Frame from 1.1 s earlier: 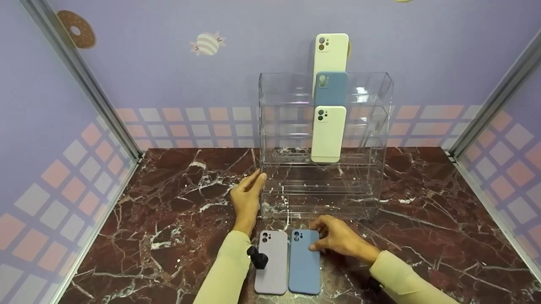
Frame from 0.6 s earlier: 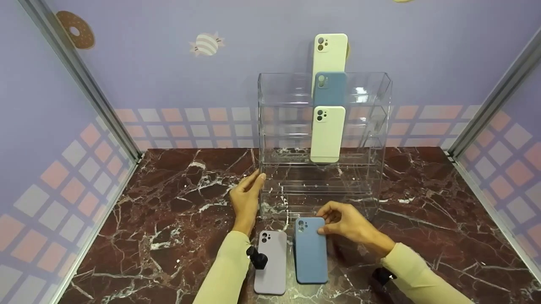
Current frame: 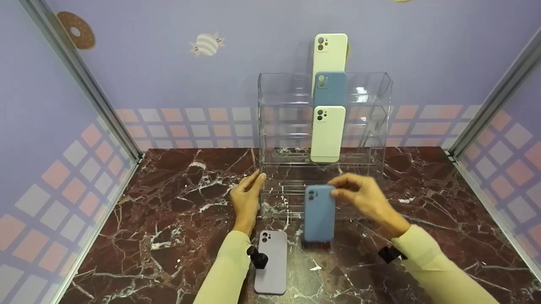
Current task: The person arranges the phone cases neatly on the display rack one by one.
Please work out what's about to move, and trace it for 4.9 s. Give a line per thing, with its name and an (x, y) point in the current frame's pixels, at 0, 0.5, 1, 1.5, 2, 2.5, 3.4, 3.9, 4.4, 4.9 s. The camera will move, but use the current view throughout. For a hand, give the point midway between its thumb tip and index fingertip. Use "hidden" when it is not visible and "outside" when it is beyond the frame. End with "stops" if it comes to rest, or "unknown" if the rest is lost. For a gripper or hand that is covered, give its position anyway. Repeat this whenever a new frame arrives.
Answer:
blue phone case: (320, 214) (325, 176) (328, 160) (327, 162) stops
right hand: (328, 187) (338, 153) (341, 136) (339, 138) (336, 141) (335, 140) (337, 150) (312, 184) (290, 210) (280, 227)

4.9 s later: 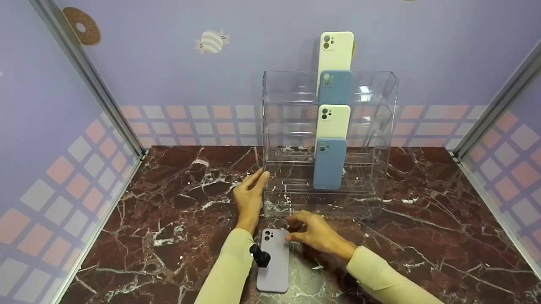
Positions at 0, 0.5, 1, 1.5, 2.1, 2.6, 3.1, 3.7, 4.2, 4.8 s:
lavender phone case: (274, 260) (274, 260) (274, 263) (277, 262) (297, 230) (317, 200) (327, 186) (328, 188) (327, 191) (327, 193)
right hand: (283, 226) (280, 235) (282, 238) (287, 235) (308, 203) (329, 177) (340, 164) (339, 165) (337, 168) (337, 169)

